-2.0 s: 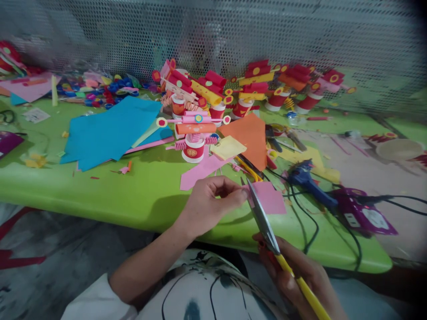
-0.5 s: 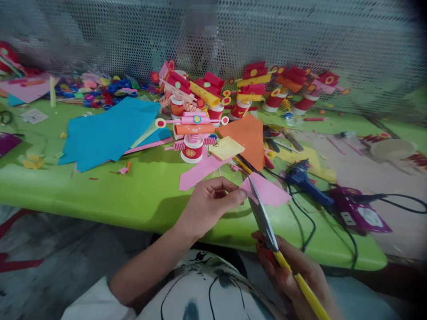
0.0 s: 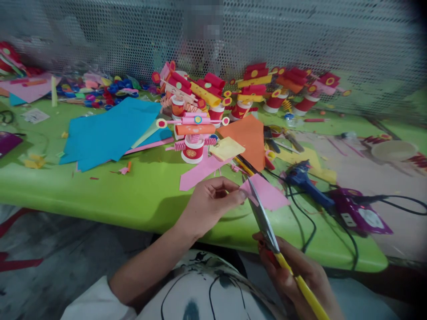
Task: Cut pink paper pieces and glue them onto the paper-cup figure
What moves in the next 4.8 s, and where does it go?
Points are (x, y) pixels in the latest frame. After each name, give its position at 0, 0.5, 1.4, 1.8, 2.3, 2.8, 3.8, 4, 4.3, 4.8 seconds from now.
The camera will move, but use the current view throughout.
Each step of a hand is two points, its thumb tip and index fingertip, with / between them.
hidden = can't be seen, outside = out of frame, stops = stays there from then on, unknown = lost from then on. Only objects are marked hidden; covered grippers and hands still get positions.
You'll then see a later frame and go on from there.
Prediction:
left hand: (254, 193)/(244, 196) (250, 193)/(243, 198) (248, 194)/(243, 198) (254, 196)/(242, 202) (247, 196)/(242, 202) (250, 200)/(245, 205) (252, 200)/(245, 207) (253, 201)/(246, 206) (251, 200)/(245, 205) (249, 201)/(241, 206)
right hand: (272, 263)/(255, 240) (270, 268)/(253, 242) (272, 268)/(256, 242) (268, 271)/(253, 242) (271, 266)/(249, 239) (271, 270)/(247, 238) (269, 266)/(248, 238) stops

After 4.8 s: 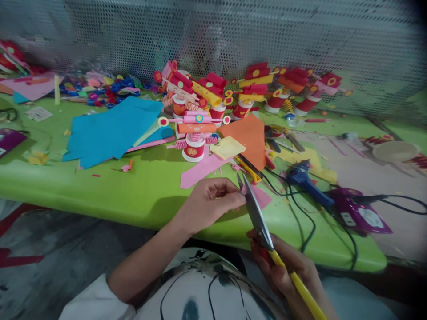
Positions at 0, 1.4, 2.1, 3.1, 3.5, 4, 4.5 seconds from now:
yellow-handled scissors: (270, 247) (270, 249) (269, 250) (269, 249) (268, 248) (263, 248) (257, 245)
pink paper piece: (262, 196) (254, 189) (252, 189) stops
left hand: (249, 198)/(241, 203) (239, 195)/(239, 201) (239, 196)/(237, 201) (240, 196)/(237, 201) (243, 197)/(237, 202) (236, 196)/(230, 198) (237, 194)/(232, 196)
right hand: (267, 261)/(247, 238) (273, 269)/(249, 240) (271, 267)/(248, 245) (266, 268)/(248, 242) (266, 264)/(249, 240) (261, 261)/(244, 237) (250, 255)/(239, 232)

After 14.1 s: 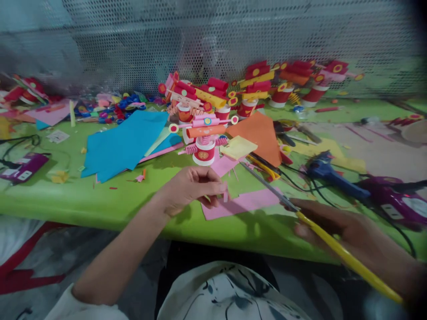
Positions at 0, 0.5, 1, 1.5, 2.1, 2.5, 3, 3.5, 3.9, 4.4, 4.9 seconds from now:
yellow-handled scissors: hidden (277, 194) (290, 193) (275, 171) stops
tiny pink paper cutout: (225, 195) (226, 169) (233, 166) (255, 172) (264, 186) (269, 183) (274, 179) (281, 182) (281, 182) (283, 183) (283, 185)
left hand: (234, 188)/(223, 193) (229, 166)/(226, 172) (238, 163)/(232, 171) (252, 170)/(247, 177) (270, 186)/(262, 189) (270, 182)/(264, 184) (279, 178)/(271, 181) (286, 184)/(277, 184) (289, 184)/(281, 184) (290, 185)/(281, 179) (289, 185)/(280, 183)

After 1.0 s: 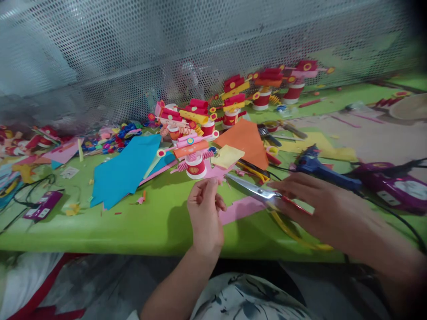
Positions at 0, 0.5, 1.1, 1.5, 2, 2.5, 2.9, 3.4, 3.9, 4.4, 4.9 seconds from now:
yellow-handled scissors: (272, 196) (246, 180) stops
tiny pink paper cutout: (214, 179) (233, 183) (244, 193) (248, 190) (250, 186) (256, 188) (257, 188) (257, 189) stops
left hand: (217, 177)/(216, 183) (230, 181)/(229, 187) (249, 193)/(244, 196) (248, 189)/(245, 192) (253, 185)/(249, 188) (259, 190)/(255, 190) (261, 190)/(258, 190) (262, 191)/(257, 185) (261, 191)/(257, 189) (255, 190)/(257, 192) (253, 186)/(254, 195)
right hand: (271, 197)/(264, 190) (241, 182)/(238, 188) (252, 192)/(251, 200) (258, 190)/(255, 195) (268, 186)/(268, 190) (262, 189)/(259, 188) (260, 189)/(260, 189) (260, 190)/(261, 189) (257, 188)/(261, 191) (261, 188)/(263, 196) (259, 190)/(262, 197)

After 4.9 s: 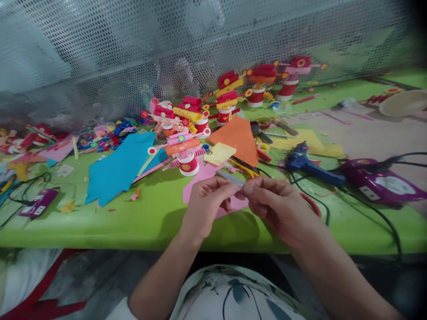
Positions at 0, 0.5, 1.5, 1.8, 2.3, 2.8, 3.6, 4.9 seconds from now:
tiny pink paper cutout: (242, 188) (240, 189) (237, 187) (239, 185) (239, 186) (242, 187) (241, 188) (259, 197)
left hand: (238, 182)/(239, 190) (240, 188)/(240, 188) (238, 185)/(236, 181) (239, 186)/(236, 182) (240, 188)/(236, 184) (240, 189)/(235, 189) (241, 191)/(237, 186) (253, 200)/(261, 196)
right hand: (242, 186)/(247, 192) (236, 193)/(241, 190) (241, 186)/(244, 187) (241, 186)/(242, 187) (237, 187)/(241, 189) (243, 189)/(242, 184) (241, 192)/(243, 189) (262, 199)/(261, 201)

